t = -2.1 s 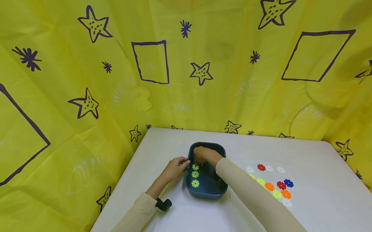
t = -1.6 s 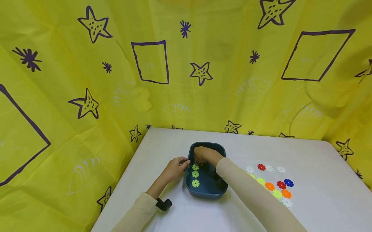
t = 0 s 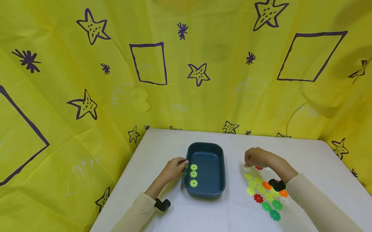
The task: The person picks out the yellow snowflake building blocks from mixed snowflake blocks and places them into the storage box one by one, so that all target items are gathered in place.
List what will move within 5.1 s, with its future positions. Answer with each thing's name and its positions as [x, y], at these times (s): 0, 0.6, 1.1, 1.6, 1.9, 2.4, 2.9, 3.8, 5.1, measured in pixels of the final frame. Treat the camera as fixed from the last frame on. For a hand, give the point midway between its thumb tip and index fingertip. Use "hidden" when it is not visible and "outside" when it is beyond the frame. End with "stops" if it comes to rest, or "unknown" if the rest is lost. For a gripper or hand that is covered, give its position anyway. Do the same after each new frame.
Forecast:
yellow snowflake block: [249, 177] [249, 177] [247, 176] [247, 175] [247, 175] [245, 175] [241, 174] [222, 152] [198, 156]
right hand: [249, 166] [253, 176] [252, 177] [252, 176] [251, 176] [250, 174] [246, 173] [227, 151] [202, 154]

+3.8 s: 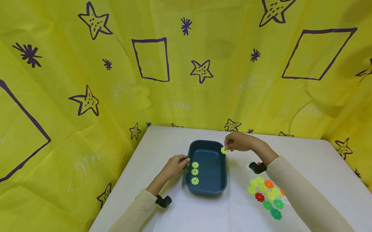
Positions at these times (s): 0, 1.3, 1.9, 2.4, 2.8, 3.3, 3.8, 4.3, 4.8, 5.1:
yellow snowflake block: [224, 150] [200, 154] [197, 156] [196, 159] stops
right hand: [229, 149] [203, 152] [201, 155] [202, 156] [201, 158] [201, 158] [209, 150] [237, 147] [260, 166] [262, 174]

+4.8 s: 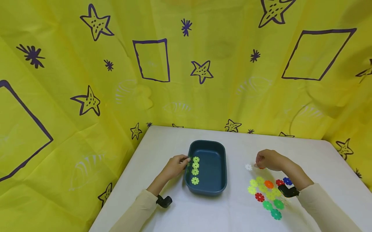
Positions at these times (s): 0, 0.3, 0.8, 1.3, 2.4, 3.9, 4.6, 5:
yellow snowflake block: [260, 180] [260, 180] [260, 180] [259, 179] [261, 177] [228, 152] [210, 149] [203, 151]
right hand: [259, 166] [262, 174] [262, 179] [262, 180] [263, 176] [231, 150] [213, 148] [206, 149]

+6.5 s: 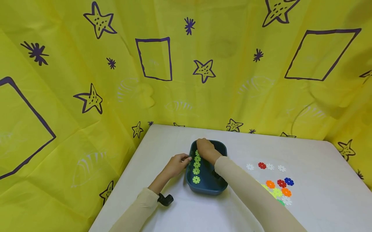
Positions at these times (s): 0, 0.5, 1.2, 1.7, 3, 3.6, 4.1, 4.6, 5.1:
right hand: [203, 148] [202, 149] [202, 149] [204, 150] [261, 178] [257, 182] [257, 183] [260, 183] [261, 180]

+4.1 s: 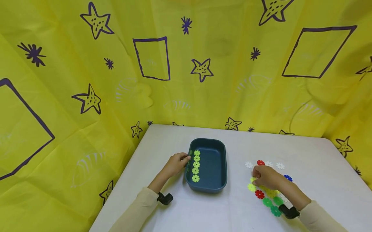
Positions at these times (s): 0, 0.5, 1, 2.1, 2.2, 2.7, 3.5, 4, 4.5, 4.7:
yellow snowflake block: [253, 180] [254, 180] [255, 179] [246, 162] [243, 161] [224, 159] [210, 168] [204, 174] [203, 178] [203, 178]
right hand: [256, 181] [258, 181] [260, 178] [250, 163] [247, 161] [228, 158] [213, 167] [207, 172] [206, 176] [206, 177]

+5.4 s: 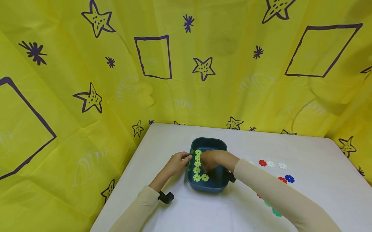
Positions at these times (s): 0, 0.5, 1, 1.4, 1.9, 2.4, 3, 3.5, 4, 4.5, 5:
yellow snowflake block: [253, 187] [253, 187] [253, 187] [253, 187] [253, 186] [253, 185] [248, 180] [246, 177] [243, 165] [225, 160] [214, 162]
right hand: [209, 172] [230, 158] [254, 170] [258, 184] [255, 188] [255, 186] [254, 179] [250, 176] [247, 164] [228, 159] [216, 161]

